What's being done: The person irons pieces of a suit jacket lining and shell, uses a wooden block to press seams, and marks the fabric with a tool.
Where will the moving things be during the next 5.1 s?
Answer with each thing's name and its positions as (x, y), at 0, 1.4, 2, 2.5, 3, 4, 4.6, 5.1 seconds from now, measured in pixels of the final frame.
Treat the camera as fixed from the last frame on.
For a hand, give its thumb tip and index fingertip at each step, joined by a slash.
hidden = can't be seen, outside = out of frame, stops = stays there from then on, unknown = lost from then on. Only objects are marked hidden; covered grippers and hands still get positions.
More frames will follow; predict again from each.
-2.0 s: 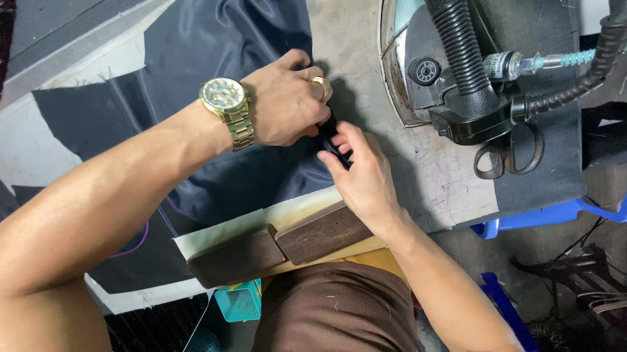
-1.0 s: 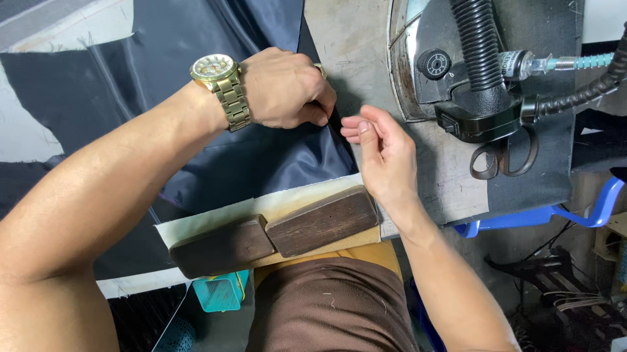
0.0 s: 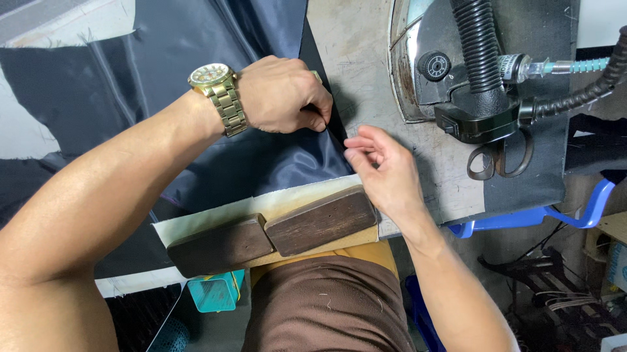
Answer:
navy satin jacket lining: (162, 83) (165, 89) (165, 91) (167, 87) (172, 87) (170, 91) (171, 92) (167, 100)
left hand: (319, 126)/(322, 124) (314, 120)/(312, 123) (317, 114)/(312, 114) (311, 116)/(306, 119) (315, 119)/(309, 118) (326, 110)/(321, 107) (325, 108)/(317, 94) (318, 130)/(328, 113)
right hand: (349, 154)/(355, 130) (339, 162)/(347, 139) (338, 159)/(346, 137) (339, 157)/(344, 138) (338, 154)/(352, 142) (335, 150)/(355, 154) (330, 126)/(353, 145) (338, 122)/(342, 140)

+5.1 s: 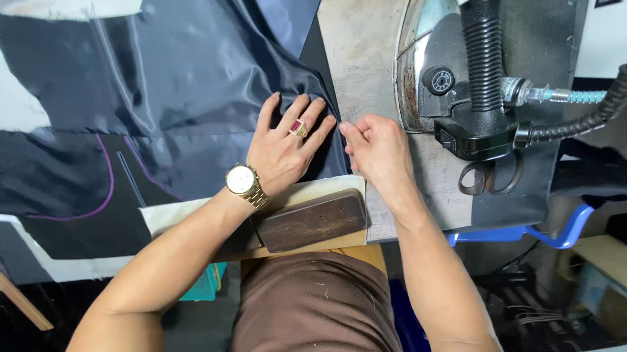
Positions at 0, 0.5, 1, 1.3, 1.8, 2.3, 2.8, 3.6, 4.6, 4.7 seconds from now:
navy satin jacket lining: (171, 88) (177, 112) (182, 114) (182, 120) (173, 114) (173, 111) stops
steam iron: (463, 80) (463, 80) (463, 80) (463, 80) (463, 80) (463, 80) (463, 80) (430, 180) (395, 185) (392, 183)
left hand: (320, 134)/(333, 118) (346, 149)/(334, 120) (340, 138)/(336, 120) (331, 133)/(335, 121) (310, 136)/(319, 121) (331, 136)/(340, 122) (330, 129)/(336, 118) (315, 120)/(333, 120) (319, 102)/(334, 102) (319, 103)/(333, 102)
right hand: (341, 127)/(343, 145) (360, 185)/(360, 182) (348, 153)/(357, 162) (345, 165)/(359, 165) (346, 153)/(355, 159) (346, 150)/(353, 160) (412, 165)/(417, 169) (399, 186)/(429, 178) (375, 200)/(404, 200) (372, 195)/(400, 196)

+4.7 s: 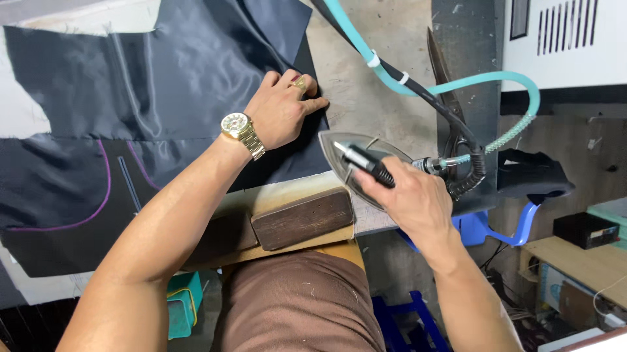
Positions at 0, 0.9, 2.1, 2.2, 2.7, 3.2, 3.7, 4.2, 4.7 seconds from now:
navy satin jacket lining: (181, 108) (190, 102) (173, 105) (165, 104) (181, 106) (169, 116) (169, 116) (170, 115) (174, 114)
steam iron: (374, 171) (409, 125) stops
dark wooden pressing block: (303, 220) (326, 205) (347, 186) (347, 198) (353, 240) (343, 248) (334, 224) (346, 206) (335, 187)
left hand: (310, 106)/(321, 106) (303, 111)/(325, 103) (276, 160)/(290, 144) (274, 153)/(290, 141) (284, 156)/(292, 144) (342, 212)/(342, 208) (292, 181)/(290, 179) (282, 142)/(283, 121) (280, 121)/(277, 96)
right hand: (361, 175)/(382, 179) (331, 226)/(340, 209) (340, 211)/(354, 196) (350, 226)/(356, 206) (381, 255)/(373, 261) (366, 263)/(355, 257) (330, 252)/(341, 224) (332, 225)/(353, 208) (323, 205)/(342, 196)

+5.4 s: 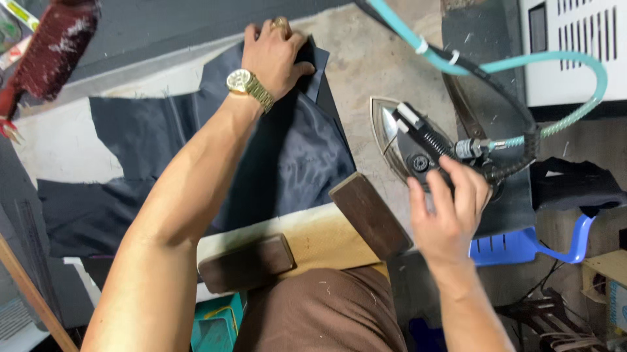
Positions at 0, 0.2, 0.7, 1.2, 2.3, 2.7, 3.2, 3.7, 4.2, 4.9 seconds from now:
navy satin jacket lining: (225, 156) (233, 145) (222, 138) (219, 130) (222, 139) (222, 140) (223, 141) (222, 143) (228, 142) (228, 145)
steam iron: (426, 152) (426, 148) (420, 97) stops
left hand: (314, 68)/(298, 46) (291, 33)/(282, 34) (263, 10)/(258, 22) (263, 8)/(257, 21) (305, 80)/(301, 84) (305, 78)/(301, 83) stops
right hand: (414, 176)/(429, 174) (432, 151)/(433, 146) (409, 123)/(416, 110) (303, 96)/(305, 89) (316, 110)/(323, 104) (328, 125)/(331, 125) (327, 123)/(330, 121) (332, 140)/(334, 135) (321, 115)/(326, 109) (342, 158)/(344, 151)

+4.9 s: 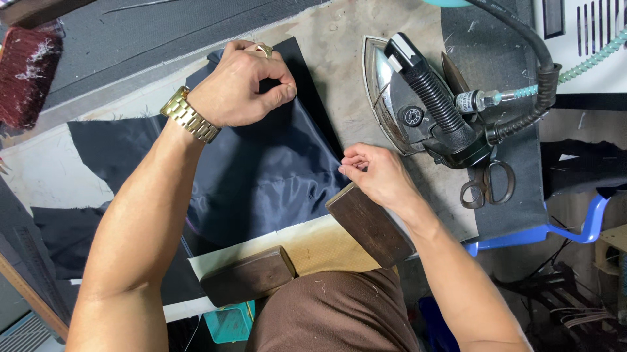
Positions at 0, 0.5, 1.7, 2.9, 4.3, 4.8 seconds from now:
navy satin jacket lining: (216, 176) (215, 175) (233, 171) stops
left hand: (291, 91)/(291, 97) (282, 83)/(283, 86) (297, 76)/(294, 76) (294, 78)/(291, 78) (300, 77)/(296, 75) (290, 77)/(289, 78)
right hand: (341, 170)/(343, 161) (335, 158)/(341, 148) (311, 100)/(325, 110) (340, 164)/(346, 157) (337, 173)/(350, 165) (338, 169)/(348, 161)

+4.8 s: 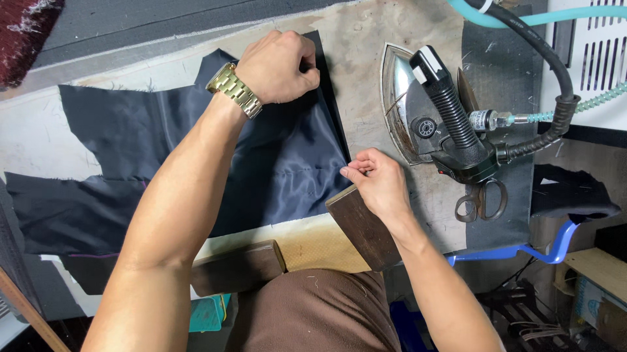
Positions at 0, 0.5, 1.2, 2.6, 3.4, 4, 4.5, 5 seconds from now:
navy satin jacket lining: (235, 161) (237, 160) (242, 165) (241, 165) (240, 169) (229, 171) (183, 175) (187, 162)
steam iron: (437, 115) (437, 115) (437, 115) (388, 132) (424, 110) stops
dark wooden pressing block: (363, 229) (363, 229) (363, 229) (363, 229) (346, 155) (425, 229) stops
left hand: (310, 73)/(307, 73) (310, 75)/(307, 72) (314, 73)/(308, 72) (311, 75)/(307, 75) (312, 70)/(308, 69) (318, 78)/(313, 72) (330, 151)/(324, 146) (332, 144)/(325, 140)
right hand: (342, 171)/(353, 164) (342, 165)/(355, 161) (348, 155)/(353, 160) (353, 134)/(382, 113) (324, 173)/(343, 154) (365, 206)/(370, 188) (341, 231)/(351, 218) (333, 207)/(353, 187)

